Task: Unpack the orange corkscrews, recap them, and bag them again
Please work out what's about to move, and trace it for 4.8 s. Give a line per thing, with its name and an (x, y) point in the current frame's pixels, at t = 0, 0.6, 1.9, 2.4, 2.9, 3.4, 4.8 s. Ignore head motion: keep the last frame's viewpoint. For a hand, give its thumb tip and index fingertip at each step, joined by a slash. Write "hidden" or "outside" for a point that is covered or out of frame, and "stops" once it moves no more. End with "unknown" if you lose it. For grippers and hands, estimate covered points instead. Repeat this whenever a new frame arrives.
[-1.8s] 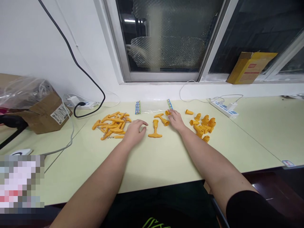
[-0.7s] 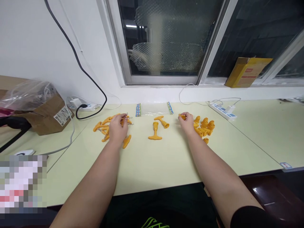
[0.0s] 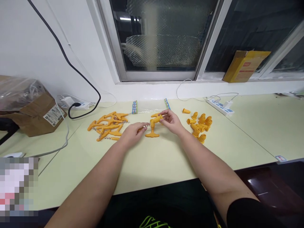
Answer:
orange T-handle corkscrew: (141, 128) (143, 127) (139, 122) (142, 126) (141, 126) (146, 127) (165, 117)
orange corkscrew cap: (157, 118) (154, 123) (154, 120) (157, 127) (156, 124) (160, 126) (168, 124)
orange corkscrew cap: hidden hidden hidden hidden hidden (189, 122) (177, 119)
left hand: (146, 128)/(149, 124) (145, 132)/(149, 120) (146, 123)/(142, 122) (149, 128)/(147, 127) (147, 126)/(146, 125) (147, 129)/(147, 121) (121, 112)/(121, 115)
right hand: (160, 120)/(161, 115) (157, 127)/(157, 122) (157, 120)/(158, 117) (155, 119)/(157, 124) (153, 128)/(157, 125) (156, 120)/(160, 123) (177, 122)/(173, 119)

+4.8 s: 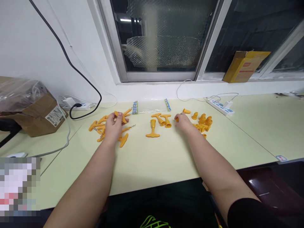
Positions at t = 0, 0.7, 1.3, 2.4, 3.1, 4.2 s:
orange T-handle corkscrew: (121, 117) (137, 123) (139, 125) (137, 125) (140, 126) (143, 132)
orange corkscrew cap: (177, 119) (159, 119) (156, 126) (152, 123) (155, 129) (154, 138)
left hand: (123, 113)/(122, 115) (138, 119)/(136, 122) (149, 126)/(139, 125) (146, 124)/(137, 124) (149, 126)/(140, 126) (142, 120)/(141, 123)
right hand: (178, 123)/(173, 119) (162, 119)/(162, 117) (157, 117)/(156, 125) (156, 125)/(156, 119) (155, 118)/(156, 129) (150, 134)/(150, 130)

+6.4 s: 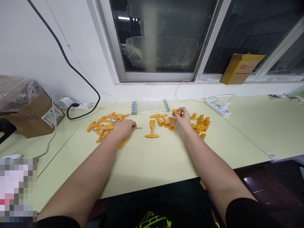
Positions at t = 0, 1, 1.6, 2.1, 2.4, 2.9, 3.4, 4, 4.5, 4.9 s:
orange T-handle corkscrew: (133, 128) (143, 124) (147, 122) (147, 128) (146, 128) (143, 125) (146, 128) (145, 127) (145, 129) (147, 130)
orange corkscrew cap: hidden (164, 120) (171, 117) (166, 121) (164, 123) (159, 124) (159, 128) (159, 128) (159, 129) (162, 131)
left hand: (133, 128)/(136, 128) (148, 124)/(149, 121) (150, 123)/(151, 121) (151, 129)/(153, 126) (150, 129)/(151, 126) (152, 127)/(145, 118) (157, 130)/(147, 119) (156, 128)/(150, 125) (155, 129)/(147, 130) (158, 134)/(153, 130)

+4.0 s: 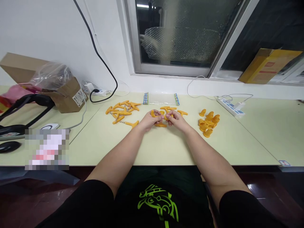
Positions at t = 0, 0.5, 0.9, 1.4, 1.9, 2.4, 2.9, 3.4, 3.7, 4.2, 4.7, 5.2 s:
orange T-handle corkscrew: (155, 115) (154, 117) (156, 118) (152, 115) (152, 114) (154, 117) (154, 115) (158, 120) (162, 124) (163, 109) (169, 109) (170, 109)
orange corkscrew cap: (168, 117) (167, 118) (169, 121) (166, 115) (166, 113) (166, 118) (166, 116) (168, 120) (171, 123) (173, 110) (174, 114) (170, 116)
left hand: (165, 117)/(159, 114) (164, 118)/(156, 118) (166, 122)/(162, 118) (163, 118)/(158, 115) (163, 117)/(158, 115) (165, 120)/(161, 118) (166, 117)/(158, 116) (167, 122)/(161, 120) (169, 126)/(168, 125) (156, 111)/(151, 107) (144, 122)/(144, 117) (142, 120)/(139, 115)
right hand: (165, 116)/(168, 117) (164, 122)/(166, 116) (165, 115)/(167, 121) (167, 115)/(168, 115) (167, 115)/(167, 112) (166, 111)/(171, 120) (169, 113)/(170, 116) (168, 113)/(172, 118) (168, 118)/(172, 121) (174, 109)/(176, 108) (176, 112)/(176, 113) (184, 116)/(187, 115)

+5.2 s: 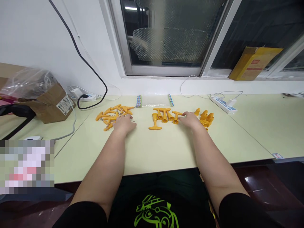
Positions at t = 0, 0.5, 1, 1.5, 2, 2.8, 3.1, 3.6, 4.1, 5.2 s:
orange T-handle corkscrew: (128, 127) (137, 130) (136, 118) (137, 123) (138, 123) (140, 111) (140, 109) (144, 111) (147, 112) (151, 120)
orange corkscrew cap: hidden hidden hidden hidden (187, 126) (178, 118) (178, 117) (166, 118) (165, 118) (164, 122)
left hand: (137, 124)/(133, 119) (141, 120)/(140, 115) (144, 117)/(141, 111) (137, 124)/(134, 119) (137, 126)/(137, 123) (141, 110)/(140, 110) (143, 112)/(141, 110) (144, 112)/(141, 107) (148, 114)/(147, 111) (163, 123)/(153, 121)
right hand: (180, 118)/(183, 116) (179, 118)/(181, 115) (185, 119)/(184, 114) (189, 121)/(186, 115) (187, 127)/(181, 120) (175, 112)/(177, 112) (175, 111)/(178, 111) (165, 121)/(166, 116) (164, 121)/(165, 117) (160, 116)/(163, 123)

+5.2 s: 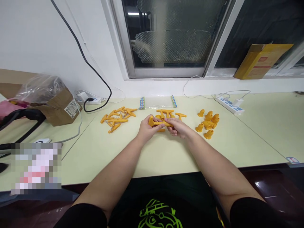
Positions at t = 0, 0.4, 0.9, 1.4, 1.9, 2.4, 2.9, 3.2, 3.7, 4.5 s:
orange T-handle corkscrew: (170, 112) (170, 112) (170, 112) (170, 112) (170, 112) (163, 113) stops
orange corkscrew cap: (174, 119) (174, 119) (174, 119) (174, 119) (174, 119) (161, 120) stops
orange T-handle corkscrew: (181, 116) (181, 116) (181, 116) (181, 116) (181, 116) (169, 118) stops
orange corkscrew cap: (179, 123) (179, 123) (179, 123) (179, 123) (179, 123) (165, 125) stops
orange T-handle corkscrew: (167, 112) (167, 112) (167, 112) (167, 112) (167, 112) (161, 112) stops
orange corkscrew cap: (168, 120) (168, 120) (168, 120) (168, 120) (168, 120) (157, 119) stops
orange T-handle corkscrew: (154, 122) (150, 120) (150, 120) (174, 110) (189, 111) (174, 118) (177, 118) (177, 118) (177, 118) hidden
orange corkscrew cap: (167, 124) (163, 121) (163, 121) (183, 111) (186, 118) (172, 124) stops
orange T-handle corkscrew: hidden hidden hidden hidden (125, 116) (122, 110) (136, 116) (137, 117) (142, 119) (145, 120)
orange corkscrew cap: (199, 128) (199, 128) (199, 128) (199, 128) (199, 128) (199, 128) (199, 128) (194, 126) (183, 120) (175, 113)
capped orange corkscrew: (162, 114) (162, 114) (162, 114) (162, 114) (162, 114) (155, 114) stops
left hand: (166, 125)/(156, 123) (159, 119)/(152, 118) (158, 119)/(151, 118) (130, 122)/(128, 117) (127, 119)/(128, 116) (124, 109)/(124, 106) (137, 115)/(135, 112) (139, 118)/(136, 112) (143, 119)/(140, 114) (147, 120)/(145, 115)
right hand: (163, 118)/(166, 125) (162, 121)/(163, 119) (162, 118)/(165, 121) (178, 112)/(180, 109) (185, 120)/(186, 118) (174, 122)/(174, 120) (192, 120)/(195, 117) (190, 123)/(191, 120) (184, 127)/(180, 122) (170, 119)/(173, 116)

